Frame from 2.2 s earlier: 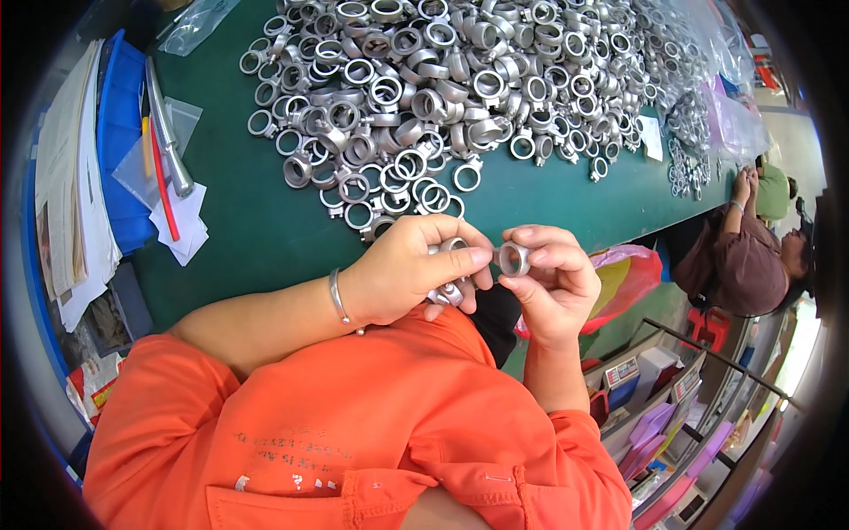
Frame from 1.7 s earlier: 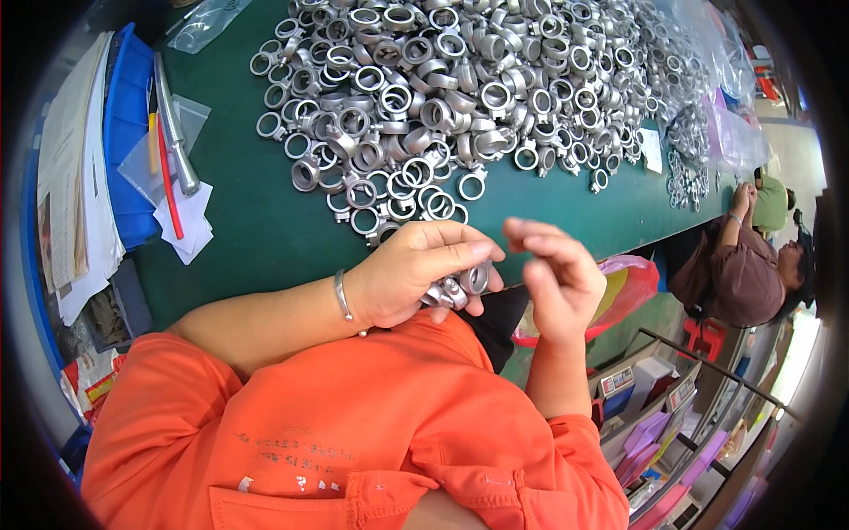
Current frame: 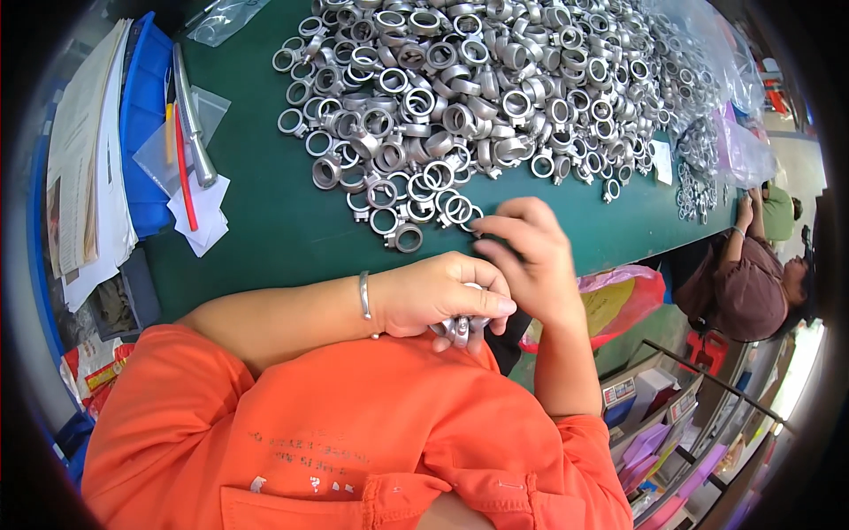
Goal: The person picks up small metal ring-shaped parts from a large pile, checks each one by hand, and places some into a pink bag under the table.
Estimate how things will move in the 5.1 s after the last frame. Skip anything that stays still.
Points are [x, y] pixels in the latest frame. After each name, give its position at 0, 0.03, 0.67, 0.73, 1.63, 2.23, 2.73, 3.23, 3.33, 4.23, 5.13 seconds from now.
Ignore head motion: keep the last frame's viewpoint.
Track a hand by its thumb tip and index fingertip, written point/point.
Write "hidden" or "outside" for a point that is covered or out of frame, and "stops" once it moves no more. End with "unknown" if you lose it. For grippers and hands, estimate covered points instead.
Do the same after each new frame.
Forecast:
handful of metal rings: [460, 326] [460, 326] [461, 268] [461, 268] [432, 249] [598, 295] hidden hidden hidden hidden hidden
silver metal ring: [470, 219] [468, 218] [515, 257] [514, 255] hidden hidden hidden hidden hidden hidden hidden
pair of metal rings: hidden hidden hidden hidden hidden hidden hidden hidden [690, 210] [571, 253] [539, 246]
left hand: [507, 288]/[501, 318] [508, 298]/[499, 320] [495, 279]/[503, 267] [493, 278]/[504, 265] [467, 246]/[460, 225] [459, 246]/[472, 247] [442, 234]/[453, 227] [435, 242]/[445, 236] [435, 242]/[444, 236] [537, 286]/[556, 228] [517, 248]/[529, 236]
right hand: [497, 246]/[496, 232] [485, 240]/[484, 224] [532, 253]/[536, 239] [533, 255]/[536, 234] [481, 252]/[468, 221] [616, 285]/[620, 274] [624, 296]/[624, 293] [690, 214]/[693, 205] [689, 212]/[692, 207] [566, 270]/[576, 267] [548, 239]/[539, 227]

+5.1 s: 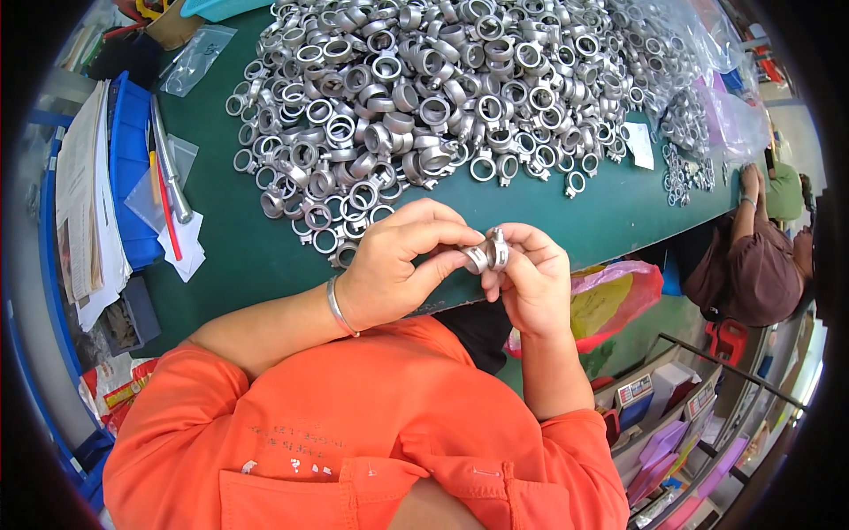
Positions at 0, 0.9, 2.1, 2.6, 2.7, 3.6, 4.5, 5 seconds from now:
pair of metal rings: [487, 253] [482, 256] [491, 251] [489, 251] [488, 249] [505, 242] [563, 235] [563, 170]
left hand: [460, 258]/[469, 244] [470, 267]/[475, 237] [454, 239]/[464, 221] [457, 255]/[460, 242] [456, 247]/[457, 234] [446, 240]/[453, 232] [452, 245]/[457, 237] [457, 240]/[463, 233]
right hand: [501, 245]/[491, 233] [483, 261]/[492, 240] [503, 269]/[499, 204] [479, 290]/[509, 191] [479, 287]/[514, 189] [501, 253]/[496, 216] [567, 210]/[554, 203] [555, 172]/[549, 146]

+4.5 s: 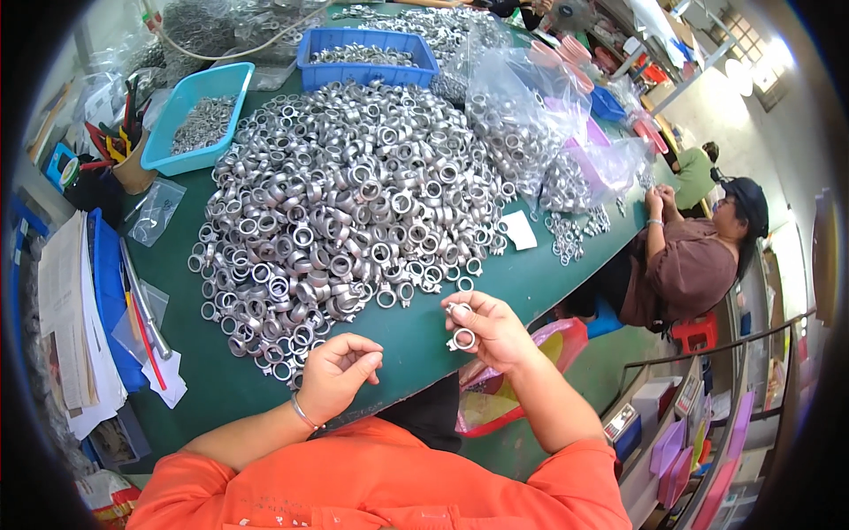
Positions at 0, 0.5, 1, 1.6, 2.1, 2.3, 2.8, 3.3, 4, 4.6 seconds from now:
pair of metal rings: [462, 327] [443, 280] [421, 307] hidden hidden hidden hidden hidden hidden hidden
silver metal ring: [464, 285] [464, 285] [464, 285] [464, 285] [441, 307] [407, 346] [397, 360] [393, 354] [402, 360] [400, 359]
left hand: [376, 358]/[378, 351] [378, 353]/[382, 347] [381, 354]/[384, 348] [379, 349]/[382, 345] [380, 354]/[384, 348] [385, 360]/[391, 353] [391, 375]/[393, 368] [390, 369]/[389, 361] [390, 372]/[389, 364] [391, 376]/[392, 363]
right hand: [458, 307]/[448, 305] [437, 285]/[430, 265] [421, 281]/[411, 288] [503, 223]/[500, 219] [446, 320]/[447, 311] [421, 361]/[415, 345] [404, 369]/[401, 340] [408, 362]/[403, 349] [407, 375]/[424, 346] [406, 374]/[423, 345]

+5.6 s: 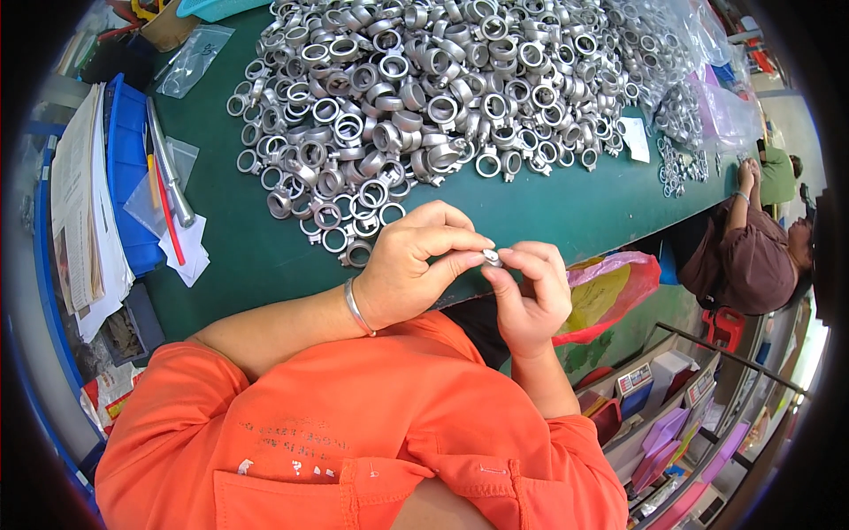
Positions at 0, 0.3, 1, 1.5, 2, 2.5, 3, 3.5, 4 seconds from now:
silver metal ring: [491, 257] [460, 229] [449, 245] [448, 243] [449, 245] hidden hidden hidden hidden
silver metal ring: [511, 163] [511, 163] [491, 237] [495, 239] [497, 243] hidden hidden hidden hidden
silver metal ring: [488, 166] [488, 166] [488, 166] [488, 166] [488, 166] [485, 183] [490, 236] [507, 239] [497, 230]
handful of metal rings: hidden hidden hidden hidden hidden [435, 232] [441, 245] [439, 242] [459, 259]
left hand: [480, 255]/[484, 246] [474, 233]/[481, 232] [477, 254]/[479, 243] [475, 256]/[477, 245] [475, 256]/[476, 240] [469, 237]/[469, 238] [479, 259]/[478, 248] [472, 247]/[475, 241] [469, 222]/[480, 243]
right hand: [485, 267]/[504, 255] [520, 199]/[526, 192] [501, 237]/[507, 208] [488, 260]/[516, 226] [485, 257]/[511, 240] [488, 201]/[495, 192] [507, 230]/[506, 222] [499, 264]/[537, 223] [505, 246]/[519, 222]

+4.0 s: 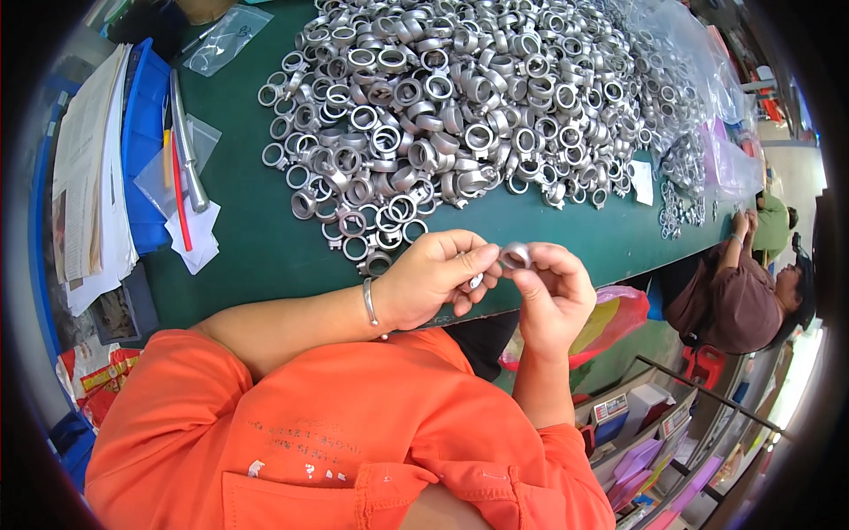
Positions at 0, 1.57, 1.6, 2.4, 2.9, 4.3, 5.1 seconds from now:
handful of metal rings: [474, 280] [453, 260] [453, 259] [460, 265] [453, 255] [457, 267] [451, 252]
silver metal ring: hidden hidden hidden [467, 186] [502, 244] hidden hidden
left hand: [488, 246]/[494, 267] [492, 270]/[490, 256] [491, 269]/[490, 255] [497, 275]/[491, 277] [492, 259]/[489, 248] [493, 279]/[498, 267] [487, 250]/[494, 257]
right hand: [518, 272]/[533, 252] [506, 265]/[516, 229] [504, 266]/[518, 231] [469, 206]/[475, 190] [499, 259]/[507, 252] [535, 247]/[513, 232] [507, 284]/[530, 258]

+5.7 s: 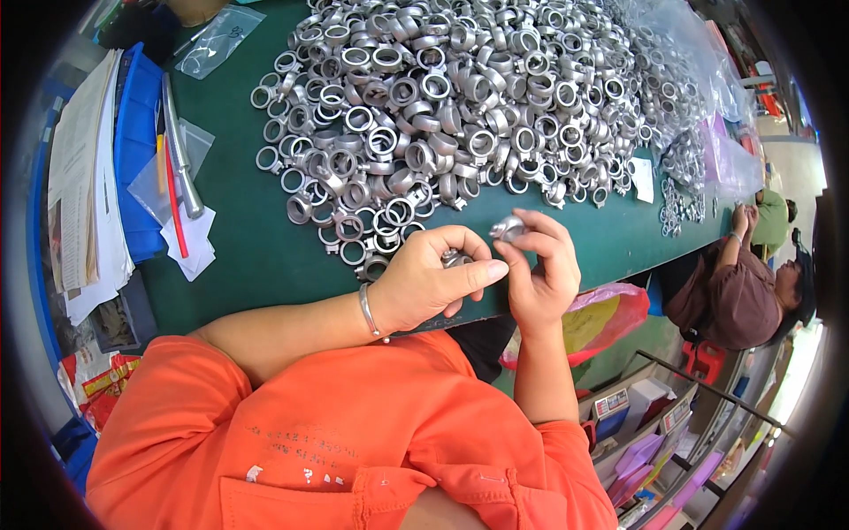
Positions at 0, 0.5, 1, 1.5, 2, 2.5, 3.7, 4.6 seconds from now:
handful of metal rings: [455, 260] [458, 261] [462, 272] [432, 326] [419, 267] [425, 285] [423, 275] [420, 279]
silver metal ring: [508, 229] [506, 253] [514, 274] hidden hidden hidden hidden hidden
silver metal ring: hidden hidden hidden hidden [482, 249] [476, 276] hidden hidden
left hand: [489, 269]/[485, 274] [491, 272]/[494, 269] [488, 272]/[492, 255] [460, 288]/[471, 297] [455, 277]/[460, 270] [459, 290]/[462, 283] [453, 271]/[459, 270] [454, 290]/[456, 279]
right hand: [504, 240]/[518, 237] [516, 276]/[520, 285] [529, 279]/[528, 252] [499, 231]/[499, 218] [480, 269]/[482, 260] [479, 293]/[480, 283] [476, 278]/[493, 260] [473, 289]/[484, 247]

